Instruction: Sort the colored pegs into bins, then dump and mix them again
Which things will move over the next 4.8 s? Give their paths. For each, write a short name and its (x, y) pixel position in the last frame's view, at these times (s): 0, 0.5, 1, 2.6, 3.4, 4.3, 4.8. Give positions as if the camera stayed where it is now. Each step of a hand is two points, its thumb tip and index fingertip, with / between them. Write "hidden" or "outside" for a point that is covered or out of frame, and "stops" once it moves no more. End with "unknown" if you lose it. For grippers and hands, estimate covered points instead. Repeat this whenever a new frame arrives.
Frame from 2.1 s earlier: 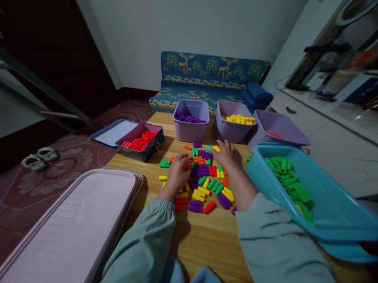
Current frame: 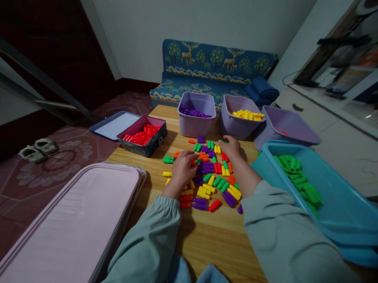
bunch of purple pegs: (206, 168) (206, 168) (206, 168) (200, 171) (201, 158) (195, 157) (194, 160)
left hand: (198, 163)/(200, 157) (197, 163)/(200, 157) (197, 163)/(200, 157) (205, 175)/(203, 172) unknown
right hand: (221, 142)/(222, 139) (209, 146)/(206, 145) (201, 146)/(197, 141) (211, 167)/(213, 165) (214, 153)/(214, 152) (214, 161)/(212, 151) (213, 169)/(210, 159)

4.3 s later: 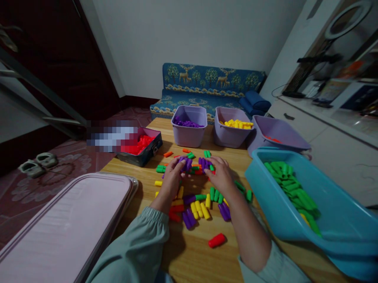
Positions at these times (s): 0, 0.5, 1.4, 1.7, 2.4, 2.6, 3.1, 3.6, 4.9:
bunch of purple pegs: (185, 164) (184, 167) (187, 166) (187, 166) (185, 164) (185, 164) (194, 164) stops
left hand: (187, 161)/(187, 157) (194, 163)/(190, 159) (191, 168)/(189, 159) (191, 168)/(190, 158) (187, 163)/(186, 156) (186, 162)/(186, 155) (194, 164)/(194, 159) (197, 167)/(195, 158) (193, 163)/(191, 157)
right hand: (206, 169)/(204, 159) (207, 177)/(203, 168) (205, 180)/(203, 169) (208, 169)/(207, 168) (194, 200)/(192, 191) (191, 198)/(190, 192) (202, 163)/(201, 162) (196, 166)/(196, 162) (198, 164)/(198, 158)

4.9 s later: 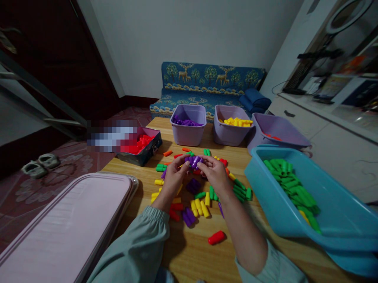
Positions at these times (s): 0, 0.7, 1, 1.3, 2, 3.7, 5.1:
bunch of purple pegs: (194, 162) (194, 161) (195, 160) (195, 160) (194, 161) (186, 122) hidden
left hand: (192, 162)/(190, 156) (196, 163)/(189, 155) (197, 165)/(190, 155) (197, 164)/(190, 156) (193, 162)/(188, 157) (189, 128)/(188, 121) (193, 175)/(195, 167)
right hand: (198, 163)/(197, 157) (197, 164)/(199, 160) (197, 164)/(199, 160) (196, 163)/(199, 158) (204, 160)/(205, 160) (202, 164)/(203, 161) (210, 193)/(208, 185)

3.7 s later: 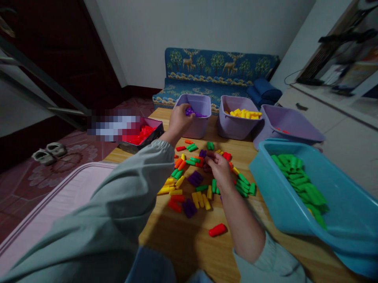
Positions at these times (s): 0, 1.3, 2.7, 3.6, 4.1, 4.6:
bunch of green pegs: hidden (196, 163) (192, 154) (190, 155) (193, 156) (194, 156)
left hand: (192, 118)/(192, 111) (195, 167)/(197, 159) (201, 156)/(197, 152) stops
right hand: (205, 157)/(207, 154) (212, 186)/(210, 178) (204, 155)/(209, 152) (201, 165)/(203, 159) (195, 162)/(199, 156) (197, 158)/(201, 155)

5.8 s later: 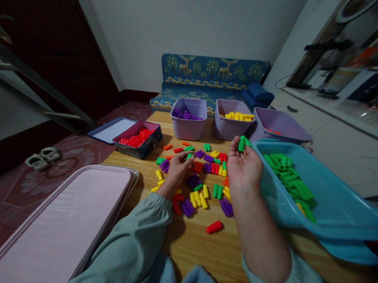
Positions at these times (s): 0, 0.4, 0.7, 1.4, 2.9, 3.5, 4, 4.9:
bunch of green pegs: (243, 143) (277, 150) (285, 160) hidden hidden hidden hidden hidden
bunch of green pegs: hidden hidden hidden (192, 161) hidden (196, 163) (199, 166) (195, 166)
left hand: (197, 157)/(195, 153) (196, 156)/(194, 153) (196, 156)/(194, 153) (196, 164)/(200, 157) (198, 185)/(203, 184) (190, 164)/(191, 162) (194, 167)/(197, 148) (192, 158)/(188, 150)
right hand: (245, 146)/(247, 143) (294, 151)/(289, 149) (309, 159)/(294, 150) (216, 163)/(214, 157) (212, 166)/(212, 162) (215, 170)/(210, 163) (202, 159)/(197, 156) (193, 170)/(192, 169)

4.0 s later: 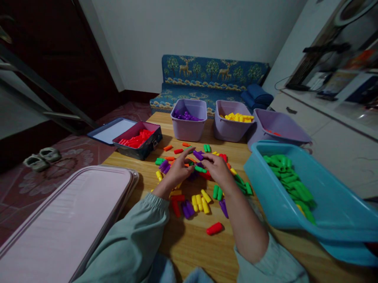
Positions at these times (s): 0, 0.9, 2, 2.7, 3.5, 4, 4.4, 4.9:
bunch of green pegs: (199, 167) (195, 167) (209, 151) hidden hidden hidden hidden hidden
bunch of green pegs: hidden hidden hidden (160, 161) (166, 159) (187, 161) (190, 170) (188, 161)
left hand: (194, 168)/(197, 149) (193, 159)/(189, 151) (197, 161)/(194, 155) (186, 193)/(192, 190) (166, 161)/(163, 160) (187, 165)/(185, 163) (187, 176)/(194, 169) (192, 164)/(191, 160)
right hand: (202, 160)/(197, 157) (193, 171)/(192, 170) (204, 151)/(207, 151) (281, 147)/(282, 142) (221, 169)/(222, 159) (203, 170)/(199, 162) (203, 170)/(194, 161) (219, 182)/(215, 172)

